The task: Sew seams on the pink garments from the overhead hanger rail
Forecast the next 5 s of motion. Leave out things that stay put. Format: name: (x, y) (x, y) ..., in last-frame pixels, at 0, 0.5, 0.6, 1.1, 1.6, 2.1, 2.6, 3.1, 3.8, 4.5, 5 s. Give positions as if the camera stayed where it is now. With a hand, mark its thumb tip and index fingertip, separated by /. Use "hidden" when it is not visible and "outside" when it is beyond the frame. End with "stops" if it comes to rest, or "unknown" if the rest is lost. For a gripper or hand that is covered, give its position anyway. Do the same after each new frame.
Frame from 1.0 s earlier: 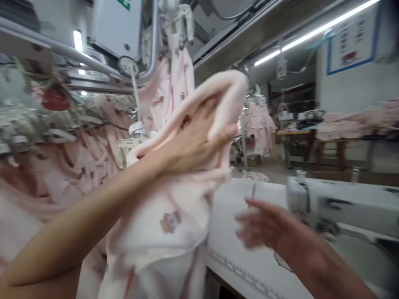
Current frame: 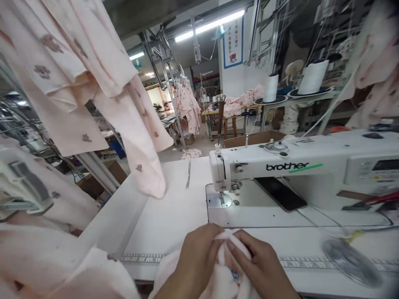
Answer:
pink bear-print garment: (221, 272) (222, 278) (222, 282) (229, 275) (219, 268) (225, 248) (225, 243) (226, 245) (226, 244) (228, 245) (228, 251)
left hand: (222, 237)/(227, 237) (215, 241)/(222, 217) (215, 243)/(224, 216) (215, 242)/(224, 218) (217, 228)/(220, 212) (224, 204)/(225, 208) (219, 199)/(222, 198) (216, 197)/(220, 197) (216, 195)/(219, 195) stops
right hand: (229, 241)/(230, 252) (233, 236)/(234, 241) (229, 239)/(234, 242) (220, 238)/(229, 247) (227, 229)/(221, 237) (233, 203)/(235, 209) (233, 200)/(232, 202) (232, 198)/(232, 202) stops

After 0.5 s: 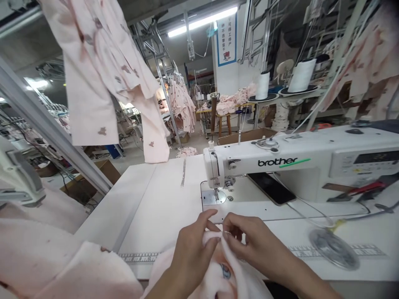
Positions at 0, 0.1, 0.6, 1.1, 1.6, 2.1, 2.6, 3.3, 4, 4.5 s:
pink bear-print garment: (217, 274) (216, 278) (224, 271) (213, 265) (220, 244) (220, 239) (221, 242) (221, 240) (223, 242) (223, 247)
left hand: (210, 238)/(216, 214) (210, 241)/(217, 213) (210, 239)/(218, 215) (211, 226)/(214, 209) (218, 201)/(219, 205) (214, 196)/(217, 196) (211, 195)/(215, 195) (211, 193)/(214, 193) stops
right hand: (227, 232)/(228, 238) (223, 235)/(228, 239) (215, 235)/(223, 243) (221, 226)/(216, 234) (227, 200)/(229, 205) (227, 197)/(226, 199) (226, 195)/(227, 199) stops

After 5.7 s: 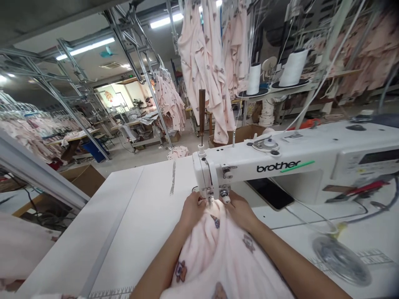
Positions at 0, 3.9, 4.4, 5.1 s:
pink bear-print garment: (218, 253) outside stops

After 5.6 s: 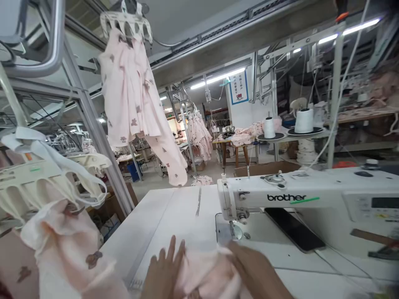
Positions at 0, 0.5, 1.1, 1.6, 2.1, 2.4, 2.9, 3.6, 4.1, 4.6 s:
pink bear-print garment: (204, 276) (230, 296) outside outside outside outside (241, 286) (244, 290) outside outside
left hand: (182, 285)/(189, 236) (226, 274)/(234, 276) (228, 275)/(227, 248) (225, 278)/(229, 258) (223, 261)/(225, 245) (229, 253)/(232, 254) (230, 233)/(232, 235) (228, 228)/(231, 230) (227, 227)/(230, 228) (227, 225)/(229, 224)

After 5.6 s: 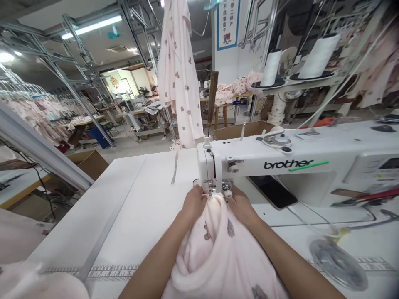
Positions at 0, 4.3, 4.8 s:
pink bear-print garment: (218, 253) outside outside

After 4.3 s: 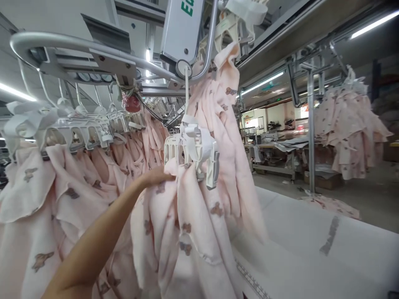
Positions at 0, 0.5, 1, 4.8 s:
pink bear-print garment: (165, 233) (136, 199) (279, 241) hidden
left hand: (174, 178)/(171, 177) (127, 121)/(128, 116) (310, 126)/(289, 132) outside

